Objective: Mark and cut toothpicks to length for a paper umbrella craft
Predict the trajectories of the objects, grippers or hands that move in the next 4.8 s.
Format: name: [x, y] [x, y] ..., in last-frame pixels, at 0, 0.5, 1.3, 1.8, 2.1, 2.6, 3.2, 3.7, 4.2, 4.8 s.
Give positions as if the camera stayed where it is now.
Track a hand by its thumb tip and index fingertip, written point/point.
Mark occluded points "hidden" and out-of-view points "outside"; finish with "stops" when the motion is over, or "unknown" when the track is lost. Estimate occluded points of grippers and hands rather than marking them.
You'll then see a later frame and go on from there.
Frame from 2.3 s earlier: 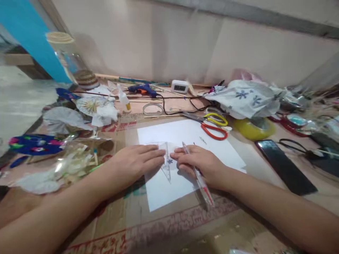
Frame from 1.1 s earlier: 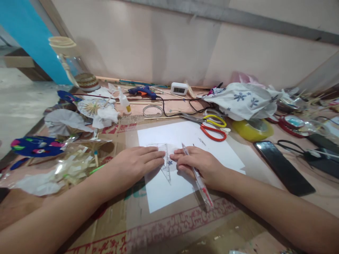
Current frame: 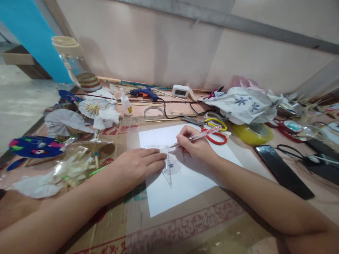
clear pen with red pattern: [196, 137] [195, 143] stops
right hand: [175, 136]/[181, 142] [172, 145]/[181, 149] [172, 147]/[181, 151] [172, 147]/[181, 151] [171, 146]/[181, 150] [171, 144]/[179, 148] stops

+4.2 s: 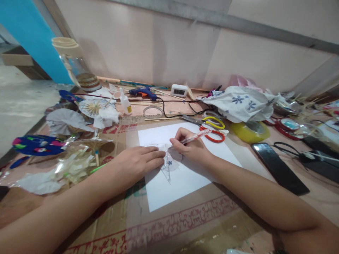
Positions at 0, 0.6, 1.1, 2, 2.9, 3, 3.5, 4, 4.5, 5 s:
clear pen with red pattern: [190, 139] [190, 139] [191, 139] [190, 138] [211, 137] [206, 147] [197, 155] stops
right hand: [169, 141]/[177, 145] [169, 140]/[177, 145] [169, 140]/[177, 145] [168, 140]/[177, 144] [181, 135]/[180, 134] [178, 148]/[177, 143] [174, 156]/[181, 160] stops

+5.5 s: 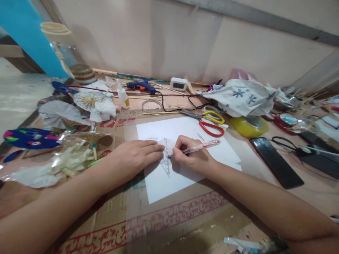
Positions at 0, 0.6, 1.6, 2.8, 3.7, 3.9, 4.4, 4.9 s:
clear pen with red pattern: [194, 149] [195, 149] [194, 149] [214, 134] [214, 156] [201, 166] [210, 144] [210, 151]
clear triangle ruler: [162, 152] [162, 152] [162, 152] [149, 143] [159, 154] [157, 153] [162, 159] [162, 157]
left hand: [155, 158]/[164, 155] [154, 159]/[164, 156] [154, 159]/[165, 156] [140, 136]/[150, 132] [152, 153]/[159, 154] [154, 150]/[158, 150] [154, 161]/[162, 156] [157, 164]/[164, 159]
right hand: [172, 151]/[179, 155] [173, 153]/[179, 156] [173, 155]/[179, 158] [190, 125]/[182, 127] [185, 143]/[169, 148] [174, 159]/[163, 146] [185, 134]/[176, 134] [187, 144]/[170, 138]

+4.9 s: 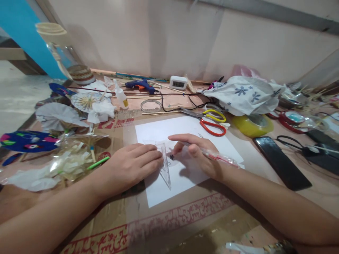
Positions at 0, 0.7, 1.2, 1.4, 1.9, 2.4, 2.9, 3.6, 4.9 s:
clear pen with red pattern: [211, 154] [201, 153] stops
right hand: [186, 146]/[169, 140] [176, 150]/[182, 154] stops

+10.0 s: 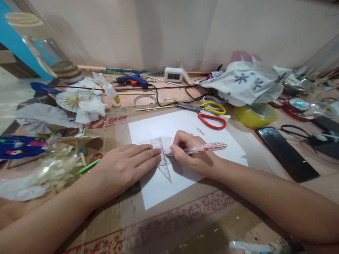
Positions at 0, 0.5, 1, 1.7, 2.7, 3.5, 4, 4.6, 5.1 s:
clear pen with red pattern: [197, 150] [196, 150] [196, 150] [196, 150] [195, 151] [196, 149] [197, 149] [214, 164] [193, 174]
clear triangle ruler: [159, 155] [159, 156] [159, 155] [159, 156] [160, 156] [159, 156] [154, 148] [147, 147] [150, 153]
left hand: [148, 166]/[159, 158] [149, 167]/[161, 159] [148, 166]/[160, 158] [149, 167]/[159, 158] [149, 168]/[160, 159] [149, 167]/[161, 159] [142, 154]/[153, 147] [140, 145]/[145, 145] [144, 152]/[150, 151]
right hand: [170, 149]/[177, 152] [170, 149]/[177, 153] [170, 148]/[177, 152] [170, 150]/[178, 154] [170, 153]/[179, 157] [170, 150]/[179, 153] [172, 151]/[180, 155] [179, 159]/[175, 156] [176, 175]/[174, 169]

